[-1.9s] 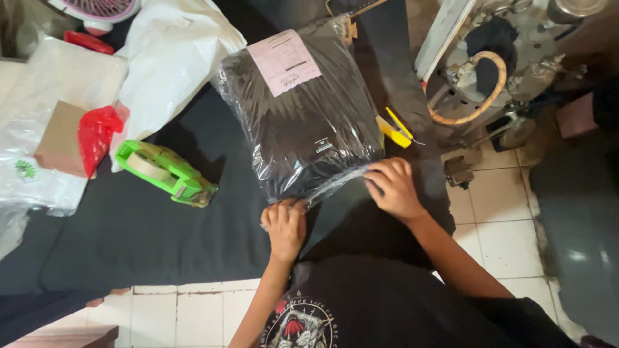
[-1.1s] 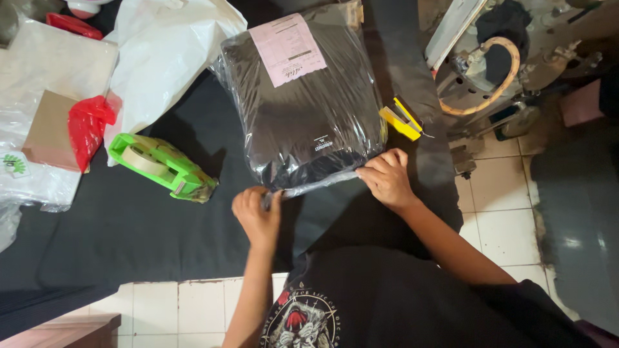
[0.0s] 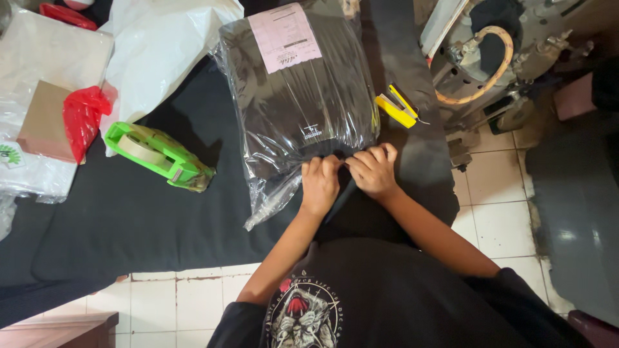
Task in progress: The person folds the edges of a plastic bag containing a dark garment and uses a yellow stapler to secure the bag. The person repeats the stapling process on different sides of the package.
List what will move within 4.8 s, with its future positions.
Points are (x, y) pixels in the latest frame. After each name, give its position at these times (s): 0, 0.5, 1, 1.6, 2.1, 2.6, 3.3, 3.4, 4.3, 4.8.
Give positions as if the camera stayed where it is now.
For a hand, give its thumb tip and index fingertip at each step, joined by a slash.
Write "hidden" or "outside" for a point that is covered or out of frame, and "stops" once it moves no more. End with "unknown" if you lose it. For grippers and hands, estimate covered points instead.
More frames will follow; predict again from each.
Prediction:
left hand: (335, 165)/(336, 162) (329, 180)/(331, 167) (286, 191)/(283, 189) (332, 168)/(334, 160) (332, 169)/(334, 161) (331, 169)/(334, 161) (333, 168)/(334, 161) (333, 169)/(334, 163) (330, 168)/(335, 161) (326, 170)/(336, 159)

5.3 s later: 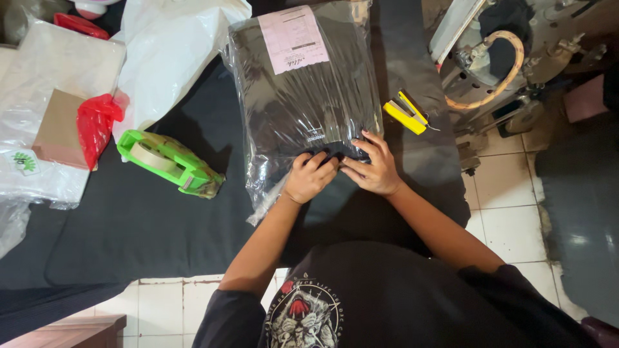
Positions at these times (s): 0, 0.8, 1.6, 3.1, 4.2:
yellow stapler: (406, 113) (408, 112) (352, 182) (374, 192) (374, 192)
right hand: (345, 169)/(346, 160) (401, 126)/(414, 102) (354, 169)/(344, 170) (349, 163)/(350, 158) (363, 179)/(368, 160)

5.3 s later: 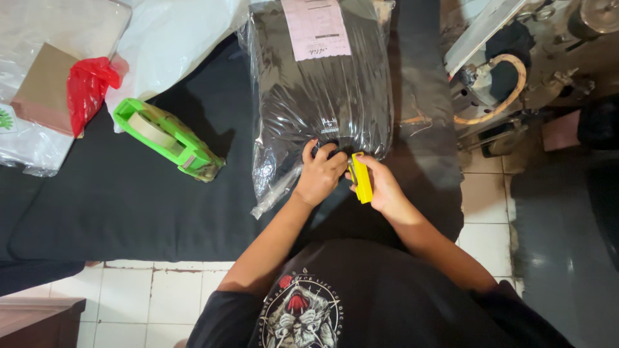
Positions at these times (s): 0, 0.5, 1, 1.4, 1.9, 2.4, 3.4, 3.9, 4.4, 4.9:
clear plastic bag with dark garment and pink label: (322, 79) (322, 81) (326, 86) (326, 84) (323, 83) (327, 81) (328, 82) (337, 86) stops
yellow stapler: (362, 178) (358, 181) (359, 185) (354, 184) (350, 184) (347, 183) (391, 202) stops
left hand: (341, 170)/(344, 165) (340, 172)/(348, 163) (336, 175)/(341, 168) (336, 175)/(341, 168) (329, 174)/(334, 166) (332, 171)/(340, 164) (337, 172)/(339, 163) (311, 190)/(310, 184) (305, 182)/(311, 181) (319, 206)/(328, 207)
right hand: (362, 158)/(355, 161) (356, 158)/(353, 160) (359, 162)/(354, 164) (353, 162)/(349, 163) (350, 163)/(346, 164) (346, 159)/(343, 160) (362, 166)/(368, 160) (390, 166)/(399, 156) (324, 175)/(310, 185) (319, 177)/(315, 184)

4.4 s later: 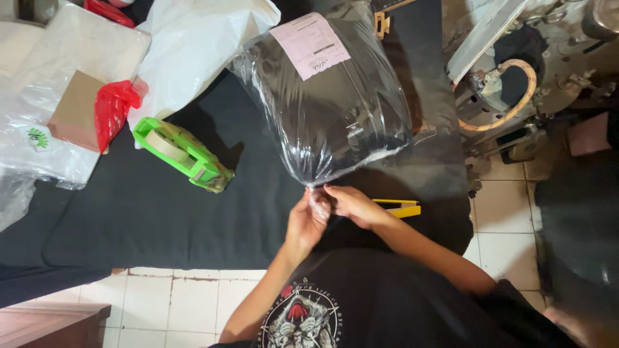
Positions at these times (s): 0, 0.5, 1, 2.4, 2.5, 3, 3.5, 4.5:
clear plastic bag with dark garment and pink label: (327, 95) (331, 94) (333, 99) (328, 99) (326, 100) (315, 93) (314, 96) (320, 102)
left hand: (306, 193)/(313, 191) (322, 216)/(331, 217) (327, 206)/(326, 201) (331, 196)/(336, 189) (327, 195)/(332, 189) (315, 191)/(319, 183) (316, 191)/(319, 186) (321, 193)/(324, 189)
right hand: (325, 185)/(312, 195) (320, 187)/(317, 194) (335, 198)/(336, 193) (354, 182)/(348, 177) (355, 192)/(355, 190) (378, 267)/(377, 265) (371, 279)/(367, 277) (345, 186)/(341, 183)

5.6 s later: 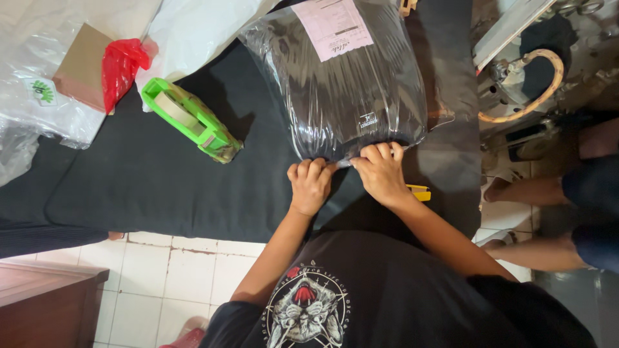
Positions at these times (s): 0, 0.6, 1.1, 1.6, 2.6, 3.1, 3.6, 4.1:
yellow stapler: (416, 193) (416, 193) (416, 193) (416, 193) (416, 193) (416, 193) (376, 196) (350, 178)
left hand: (330, 170)/(335, 163) (323, 166)/(321, 164) (324, 165)/(321, 162) (321, 163)/(318, 161) (326, 158)/(329, 153) (323, 162)/(327, 157) (328, 161)/(328, 158) (328, 164)/(332, 157)
right hand: (355, 165)/(353, 162) (348, 167)/(351, 160) (347, 161)/(353, 160) (345, 157)/(346, 156) (348, 157)/(349, 156) (365, 175)/(367, 161) (372, 197)/(369, 179) (354, 159)/(348, 161)

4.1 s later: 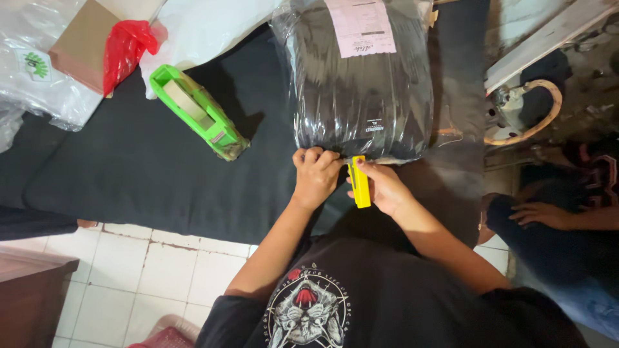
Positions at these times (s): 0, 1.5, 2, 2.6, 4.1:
yellow stapler: (360, 182) (361, 182) (355, 183) (347, 181) (334, 187)
left hand: (338, 167)/(343, 160) (335, 171)/(342, 163) (335, 170)/(339, 165) (335, 169)/(339, 163) (330, 175)/(331, 168)
right hand: (361, 163)/(355, 165) (359, 161)/(355, 162) (359, 166)/(355, 166) (351, 160)/(347, 160) (342, 164)/(339, 166)

